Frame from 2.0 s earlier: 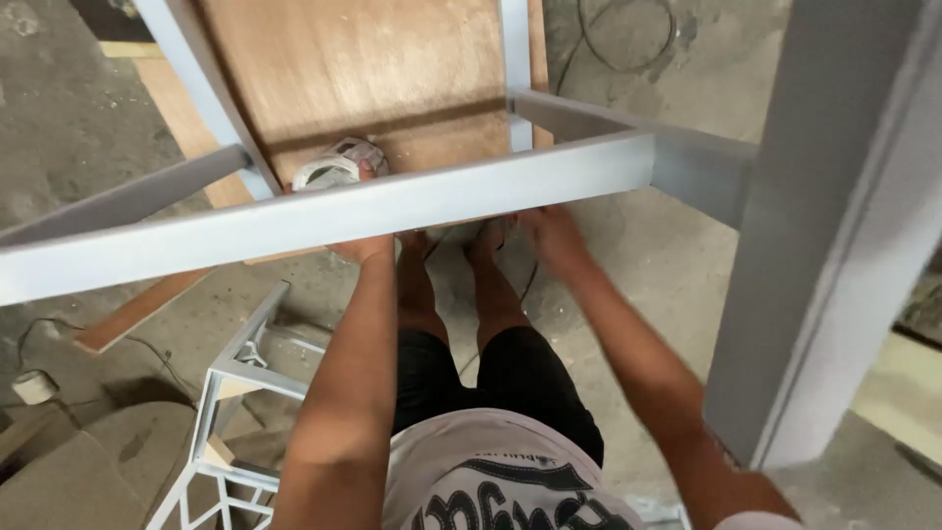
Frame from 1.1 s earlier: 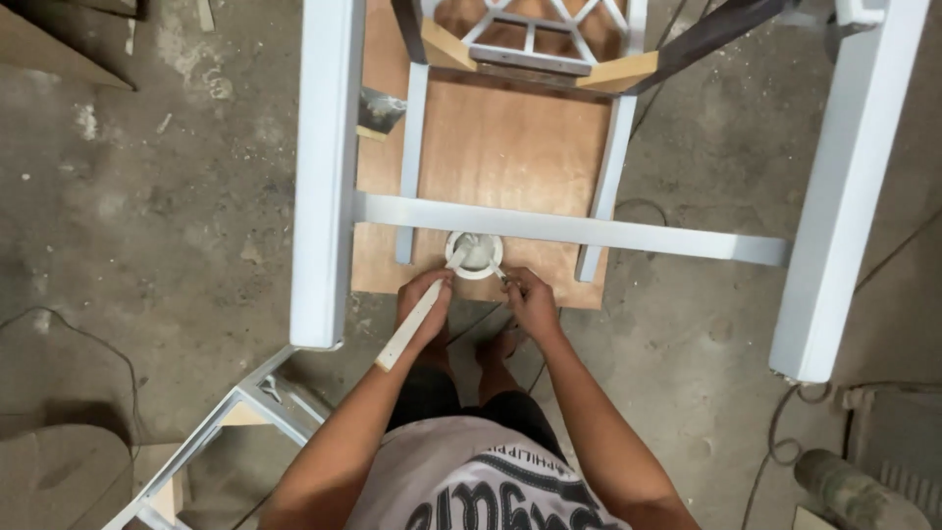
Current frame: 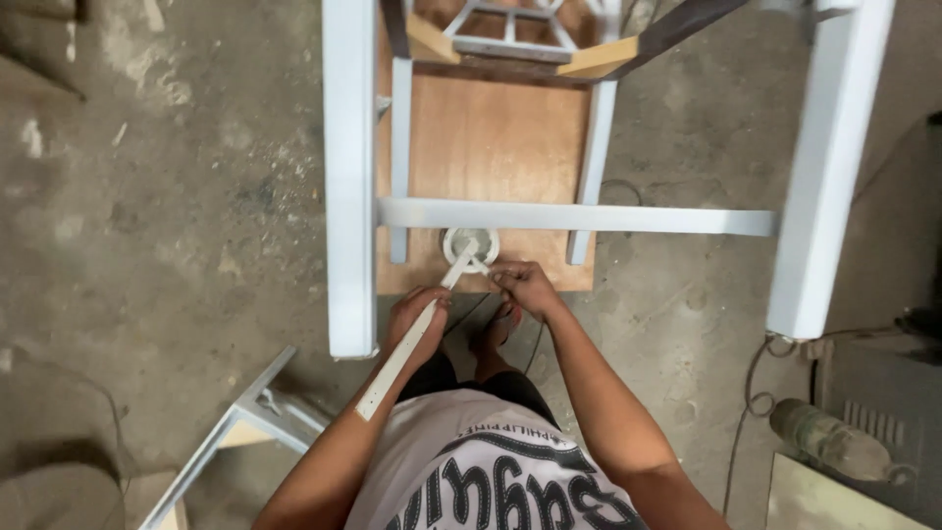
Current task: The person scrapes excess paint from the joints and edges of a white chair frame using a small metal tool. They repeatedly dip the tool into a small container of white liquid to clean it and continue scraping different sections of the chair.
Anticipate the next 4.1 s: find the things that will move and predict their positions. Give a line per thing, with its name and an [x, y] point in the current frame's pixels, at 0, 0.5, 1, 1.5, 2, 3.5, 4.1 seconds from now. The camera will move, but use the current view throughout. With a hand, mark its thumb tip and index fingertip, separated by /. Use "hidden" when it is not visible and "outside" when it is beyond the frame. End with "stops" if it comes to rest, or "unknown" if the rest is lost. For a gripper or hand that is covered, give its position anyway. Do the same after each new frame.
small metal scraping tool: [487, 271] [642, 318] [608, 299] [658, 240] [695, 48] outside hidden
long flat stirring stick: [412, 336] [444, 275] stops
left hand: [442, 299]/[451, 293] [478, 310]/[467, 311] [601, 249]/[594, 215] [522, 163]/[480, 160] [501, 163]/[471, 176] [520, 164]/[478, 175] [518, 166]/[476, 175]
right hand: [496, 276]/[489, 268] [643, 326]/[640, 326] [609, 308]/[608, 313] [661, 245]/[652, 260] [712, 30]/[685, 36] outside outside

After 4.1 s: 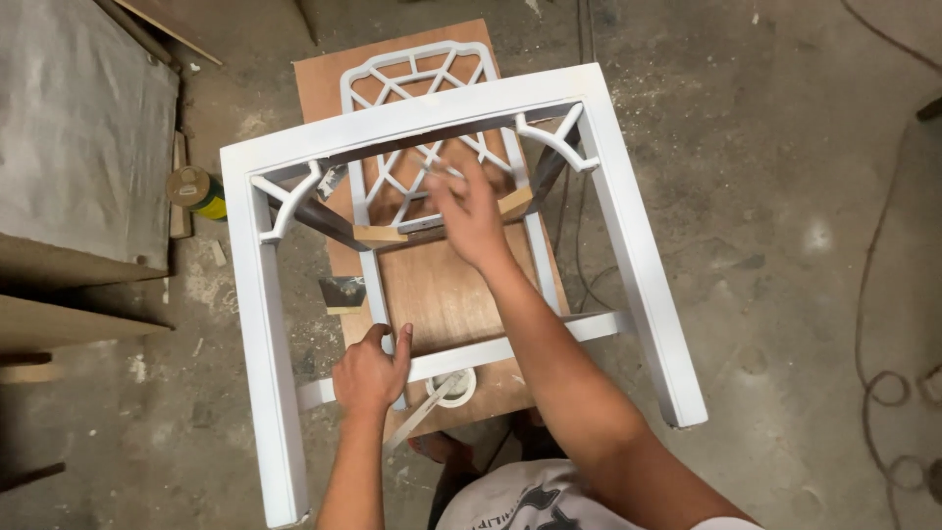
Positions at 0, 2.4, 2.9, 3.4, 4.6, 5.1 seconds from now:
small metal scraping tool: hidden hidden hidden [611, 103] [531, 105] hidden
left hand: [407, 328]/[390, 338] [412, 328]/[390, 332] [423, 336]/[401, 319] [282, 420]/[286, 408] [324, 437]/[314, 387] unknown

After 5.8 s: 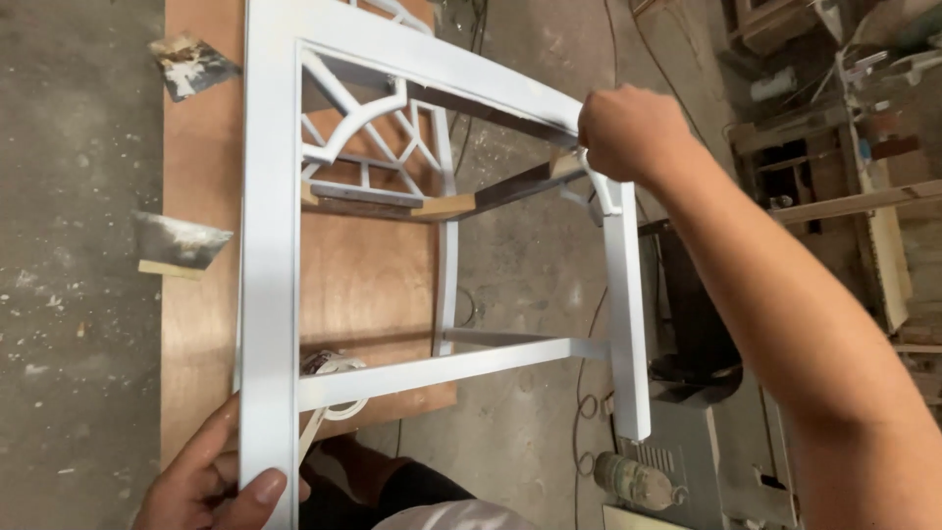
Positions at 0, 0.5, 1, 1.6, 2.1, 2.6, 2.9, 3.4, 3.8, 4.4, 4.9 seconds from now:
small metal scraping tool: hidden hidden hidden [602, 162] [626, 164] [606, 166] [599, 163] [671, 184] [696, 235] [547, 265] [492, 227]
left hand: [280, 474]/[256, 385] [278, 482]/[258, 389] [278, 476]/[264, 388] [247, 476]/[258, 424] [218, 481]/[241, 450] [214, 476]/[239, 452] [224, 475]/[254, 462] unknown
right hand: [611, 139]/[590, 152] [617, 144]/[603, 154] [614, 163]/[606, 161] [623, 183]/[604, 165] [640, 179]/[620, 160] [625, 188]/[599, 169] [619, 190]/[601, 166] [677, 202]/[673, 201] [699, 252]/[695, 242] [551, 276]/[546, 272] [500, 230]/[485, 223]

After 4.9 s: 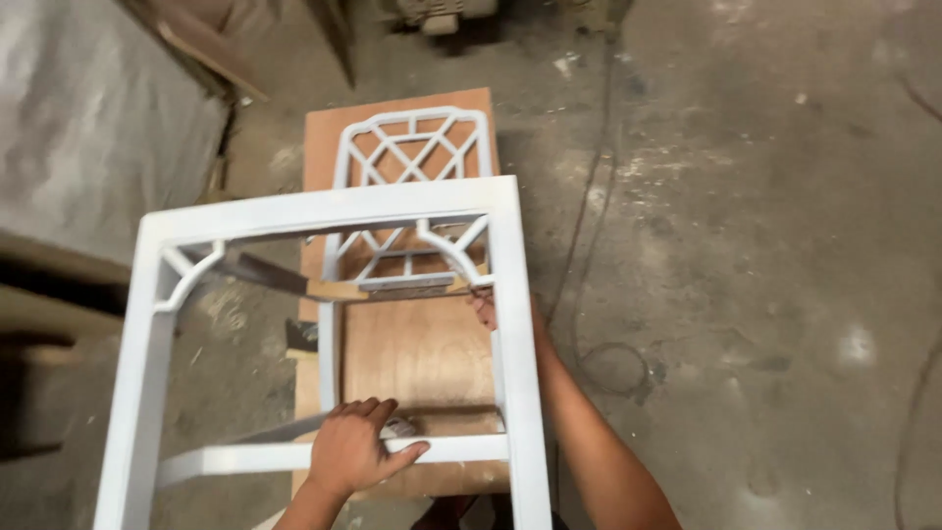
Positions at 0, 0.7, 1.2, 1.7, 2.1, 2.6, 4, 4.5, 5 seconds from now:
small metal scraping tool: [474, 291] [443, 247] [442, 251] [440, 240] [442, 240] [441, 243] [568, 230] [451, 221] [432, 213]
right hand: [481, 294]/[470, 287] [450, 261]/[439, 250] [447, 264]/[441, 243] [447, 264]/[441, 243] [451, 271]/[445, 249] [447, 272]/[444, 246] [590, 236]/[592, 236] [484, 207]/[490, 221] [449, 206]/[460, 212]

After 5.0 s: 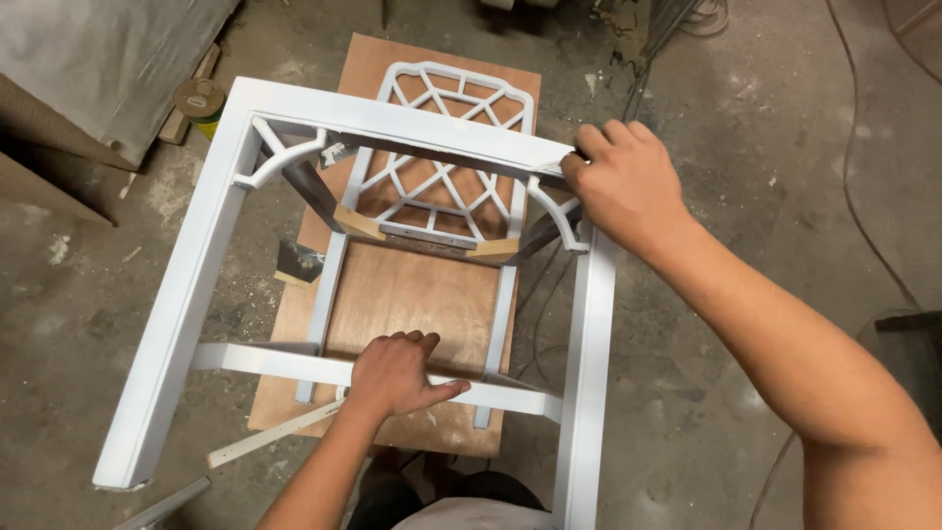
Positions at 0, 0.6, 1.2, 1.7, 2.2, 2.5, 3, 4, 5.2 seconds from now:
small metal scraping tool: [559, 168] [664, 174] [646, 182] [643, 220] [587, 247] [556, 247] [549, 248] [545, 248] [556, 251]
left hand: [464, 392]/[431, 356] [463, 389]/[433, 351] [462, 388]/[434, 348] [460, 388]/[433, 348] [451, 401]/[434, 360] [440, 402]/[431, 362] [434, 399]/[440, 365] [433, 398]/[438, 362] [373, 393]/[370, 352]
right hand: [580, 166]/[587, 175] [679, 185]/[678, 175] [665, 191]/[659, 180] [654, 241]/[649, 226] [615, 275]/[598, 257] [586, 269]/[569, 265] [565, 268]/[564, 265] [557, 269]/[550, 254] [543, 253]/[550, 244]

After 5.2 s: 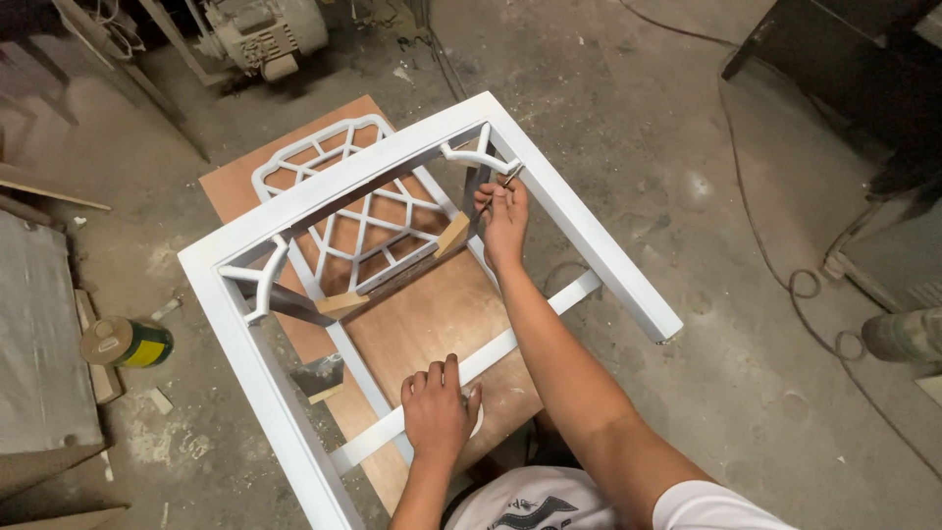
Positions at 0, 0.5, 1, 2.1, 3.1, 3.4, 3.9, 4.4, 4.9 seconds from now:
small metal scraping tool: [508, 178] [490, 210] [515, 191] [510, 189] [505, 194] [509, 191] [513, 184] [504, 195] [608, 113]
left hand: [477, 383]/[450, 358] [476, 383]/[449, 358] [476, 384]/[451, 360] [476, 383]/[450, 358] [476, 382]/[450, 358] [476, 381]/[449, 358] [477, 381]/[451, 357] [480, 381]/[453, 355] [492, 369]/[454, 353]
right hand: [502, 186]/[499, 178] [490, 214]/[489, 198] [513, 209]/[523, 189] [509, 206]/[515, 181] [504, 209]/[512, 186] [506, 207]/[515, 183] [510, 203]/[516, 175] [512, 217]/[504, 191] [642, 133]/[616, 121]

